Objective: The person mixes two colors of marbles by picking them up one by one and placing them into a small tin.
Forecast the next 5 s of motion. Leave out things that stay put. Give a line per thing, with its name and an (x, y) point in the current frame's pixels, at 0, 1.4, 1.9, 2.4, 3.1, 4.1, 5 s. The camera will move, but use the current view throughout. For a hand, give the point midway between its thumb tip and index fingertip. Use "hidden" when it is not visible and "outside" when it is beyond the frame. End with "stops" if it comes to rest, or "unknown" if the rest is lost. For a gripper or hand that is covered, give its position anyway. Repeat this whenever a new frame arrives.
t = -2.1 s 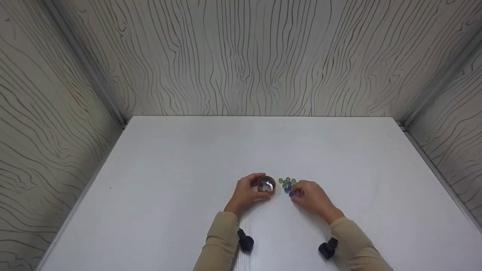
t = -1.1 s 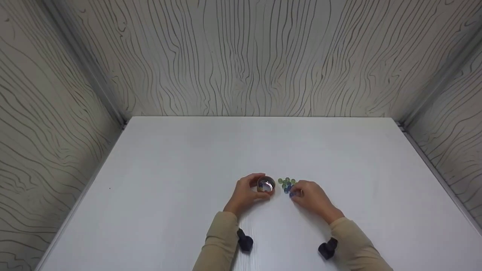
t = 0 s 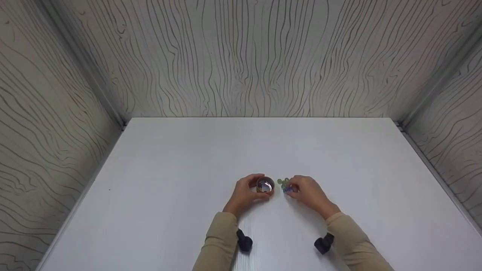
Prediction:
blue glass marble: (287, 189) (275, 185) (271, 185) (270, 186) (270, 187) hidden hidden
right hand: (292, 197) (282, 191) (278, 191) (276, 192) (280, 193) (291, 198) (301, 199)

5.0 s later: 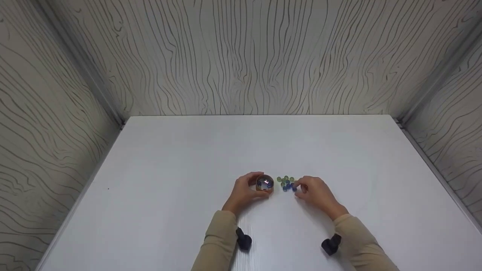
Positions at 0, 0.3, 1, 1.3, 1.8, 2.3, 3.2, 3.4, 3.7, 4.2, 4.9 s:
blue glass marble: (294, 190) (294, 190) (294, 190) (296, 189) (296, 189) (296, 189) (294, 187) (292, 186) (289, 184) (283, 182) (276, 182)
right hand: (301, 197) (301, 197) (303, 197) (303, 196) (302, 196) (303, 197) (300, 195) (298, 194) (295, 192) (289, 190) (282, 190)

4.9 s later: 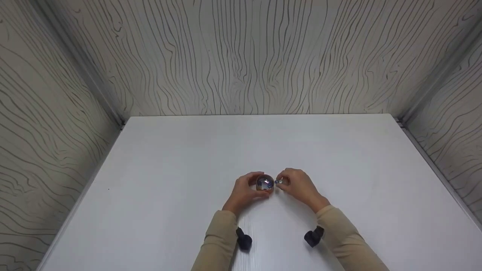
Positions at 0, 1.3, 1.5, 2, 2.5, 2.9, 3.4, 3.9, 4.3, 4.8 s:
blue glass marble: (276, 182) (271, 183) (263, 184) hidden hidden hidden hidden hidden hidden hidden
right hand: (283, 189) (277, 191) (279, 191) (281, 192) (285, 194) (289, 196) stops

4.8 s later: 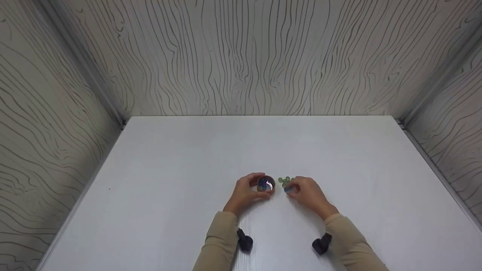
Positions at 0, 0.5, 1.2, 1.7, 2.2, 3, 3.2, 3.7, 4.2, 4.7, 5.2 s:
teal-blue glass marble: (287, 190) (286, 189) (287, 191) (286, 191) (286, 191) (287, 191) (287, 190) (285, 187) (282, 185) (279, 184) (276, 183)
right hand: (293, 198) (293, 197) (293, 198) (293, 198) (293, 198) (292, 198) (293, 197) (291, 194) (288, 192) (285, 190) (283, 190)

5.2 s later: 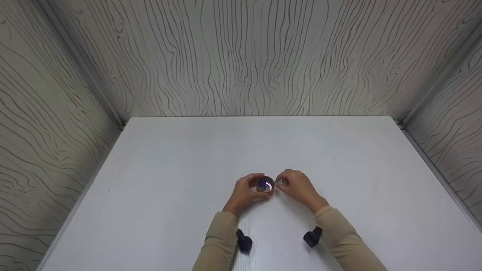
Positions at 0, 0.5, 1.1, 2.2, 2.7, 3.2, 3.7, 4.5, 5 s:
right hand: (283, 190) (280, 189) (278, 190) (284, 192) (286, 193) (291, 195) (295, 196) stops

